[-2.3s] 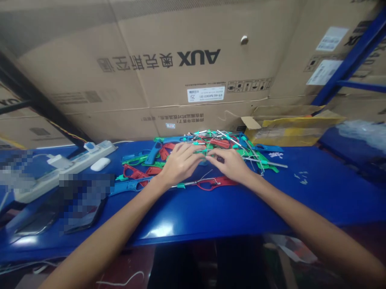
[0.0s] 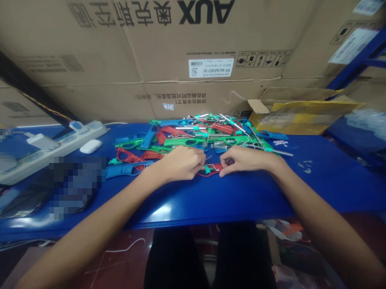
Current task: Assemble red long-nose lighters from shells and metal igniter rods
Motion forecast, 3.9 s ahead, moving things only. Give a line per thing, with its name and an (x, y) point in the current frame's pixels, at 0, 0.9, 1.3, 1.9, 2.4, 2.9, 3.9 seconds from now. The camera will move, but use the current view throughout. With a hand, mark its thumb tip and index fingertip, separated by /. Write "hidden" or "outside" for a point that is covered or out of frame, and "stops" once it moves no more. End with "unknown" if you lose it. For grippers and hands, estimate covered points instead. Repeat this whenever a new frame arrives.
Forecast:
red lighter shell with metal rod: (211, 171) (212, 170) (211, 169) (209, 169) (203, 170) (203, 169) (208, 170)
left hand: (202, 166)/(198, 168) (205, 163)/(201, 166) (206, 163)/(201, 163) (199, 163)/(199, 169) (194, 157)/(193, 159) (187, 166)/(188, 166) (192, 166)/(191, 168)
right hand: (218, 176)/(228, 172) (218, 174)/(229, 171) (217, 174)/(228, 171) (215, 170)/(204, 166) (213, 175)/(204, 174) (212, 172)/(205, 173) (208, 159)/(203, 157)

